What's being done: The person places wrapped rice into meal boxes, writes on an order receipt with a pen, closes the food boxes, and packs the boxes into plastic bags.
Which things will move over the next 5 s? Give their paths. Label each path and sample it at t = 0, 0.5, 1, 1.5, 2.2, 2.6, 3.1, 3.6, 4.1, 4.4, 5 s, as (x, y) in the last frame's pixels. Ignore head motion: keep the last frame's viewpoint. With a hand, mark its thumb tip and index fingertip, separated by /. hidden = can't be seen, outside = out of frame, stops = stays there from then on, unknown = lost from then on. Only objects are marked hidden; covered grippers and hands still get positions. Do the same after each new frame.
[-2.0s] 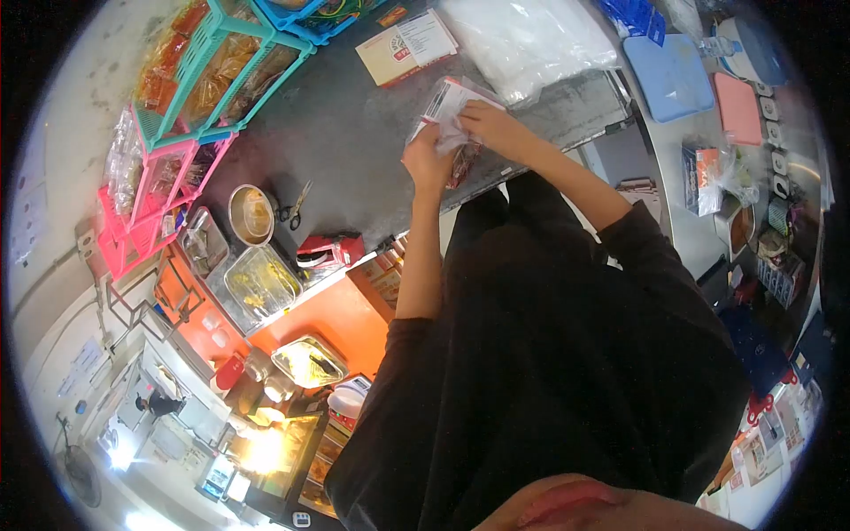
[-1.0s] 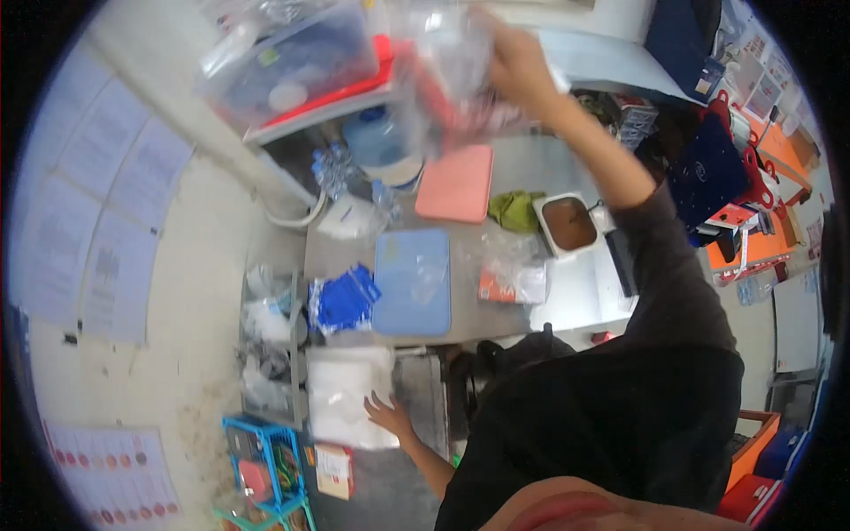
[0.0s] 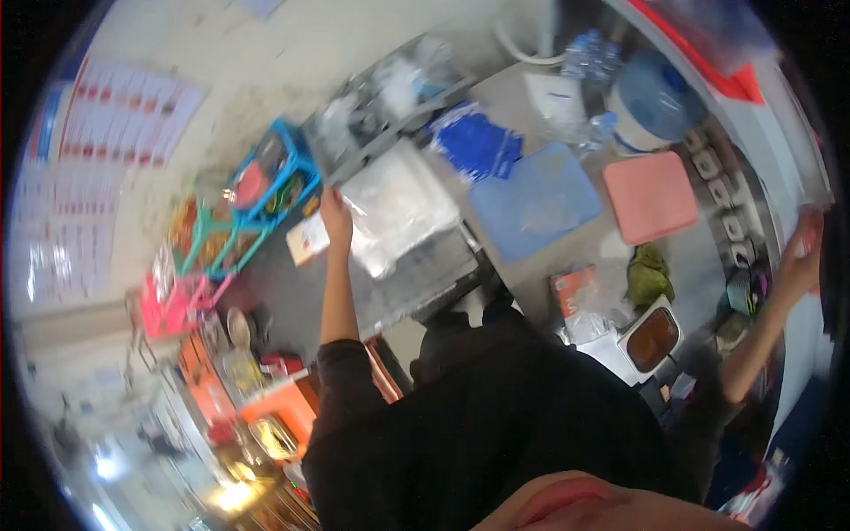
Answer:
bagged red meal box: (807, 239) (771, 307) (771, 307) (771, 307) (771, 307) (771, 307) (771, 307) (771, 307) (771, 307) (771, 307) hidden
tan meal box with receipt: (308, 239) (308, 239) (308, 239) (308, 239) (308, 239) (308, 239) (308, 239) (308, 239) (308, 239) (281, 252) (317, 294)
clear plastic carrier bag: (379, 219) (396, 303) (311, 329) (304, 311) (289, 293) (281, 287) (262, 289) (300, 313) (325, 300) (331, 300) (304, 282)
left hand: (338, 198)/(338, 191) (400, 343)/(389, 319) (291, 321)/(297, 315) (284, 308)/(293, 304) (266, 297)/(263, 295) (241, 301)/(241, 303) (238, 315)/(233, 310) (287, 330)/(290, 325) (310, 316)/(295, 295) (314, 320)/(308, 303) (299, 315)/(285, 295)
right hand: (800, 220)/(810, 206) (390, 264)/(396, 275) (279, 321)/(302, 313) (278, 264)/(279, 249) (294, 282)/(286, 276) (316, 258)/(313, 248) (285, 268)/(266, 252) (313, 306)/(302, 288) (311, 249)/(289, 236) (292, 259)/(256, 246) (323, 296)/(304, 287)

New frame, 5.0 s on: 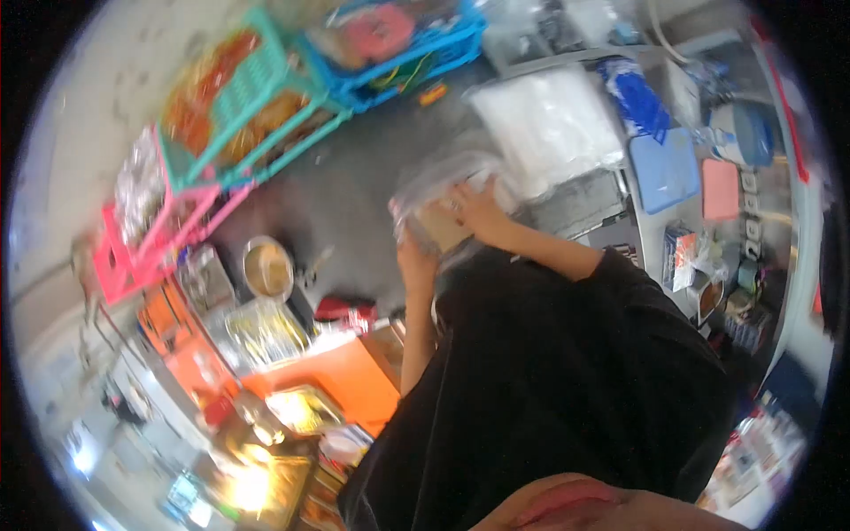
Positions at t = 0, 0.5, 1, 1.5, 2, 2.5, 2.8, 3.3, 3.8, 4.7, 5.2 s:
clear disposable plastic glove: hidden hidden hidden outside outside (523, 1) (526, 1) (535, 21) (540, 15) (413, 256) (393, 192)
black plastic spoon: hidden hidden hidden hidden outside outside (586, 39) (563, 32) (584, 28) hidden hidden
left hand: (424, 247)/(404, 216) (421, 269)/(394, 236) (534, 43)/(528, 24) (524, 6)/(519, 2) (513, 4)/(508, 3) (519, 6)/(509, 2) (529, 8)/(517, 5) (540, 18)/(508, 13) (520, 2)/outside (388, 252)/(376, 234) (387, 242)/(367, 200)
right hand: (466, 221)/(438, 205) (477, 185)/(452, 172) (563, 31)/(566, 21) (565, 5)/outside outside outside (583, 34)/(583, 38) (547, 31)/(549, 31) (563, 17)/(562, 22) (465, 260)/(454, 269) (412, 179)/(397, 177)

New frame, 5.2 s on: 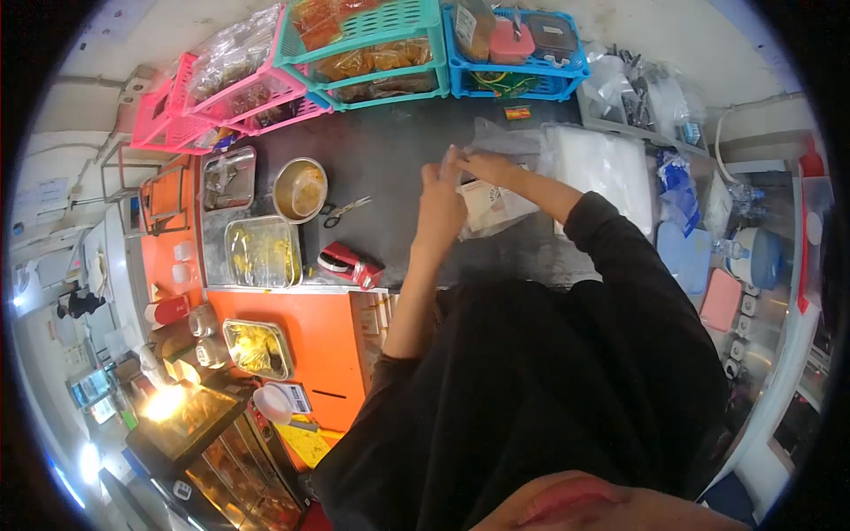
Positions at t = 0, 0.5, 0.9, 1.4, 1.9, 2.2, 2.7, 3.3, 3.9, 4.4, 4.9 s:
tan meal box with receipt: (494, 203) (500, 191) (493, 198) (492, 201) (506, 221) (512, 198) (501, 186) (504, 189) (509, 181) (503, 176) (501, 178)
clear plastic carrier bag: (498, 186) (507, 189) (507, 197) (494, 184) (528, 243) (492, 203) (499, 189) (501, 190) (494, 165) (495, 178) (489, 174)
left hand: (448, 193)/(451, 149) (471, 209)/(445, 158) (479, 230)/(446, 177) (507, 205)/(496, 182) (525, 227)/(527, 217) (527, 197)/(533, 184) (511, 175)/(511, 171) (524, 185)/(515, 179) (516, 168)/(509, 170) (518, 182)/(510, 173) (517, 177)/(509, 169)
right hand: (472, 171)/(460, 164) (593, 229)/(596, 199) (546, 206)/(550, 161) (490, 179)/(499, 174) (469, 192)/(458, 187) (526, 155)/(522, 158) (581, 140)/(575, 147) (592, 108)/(593, 107) (526, 198)/(523, 194) (521, 189)/(524, 184) (528, 183)/(532, 178)

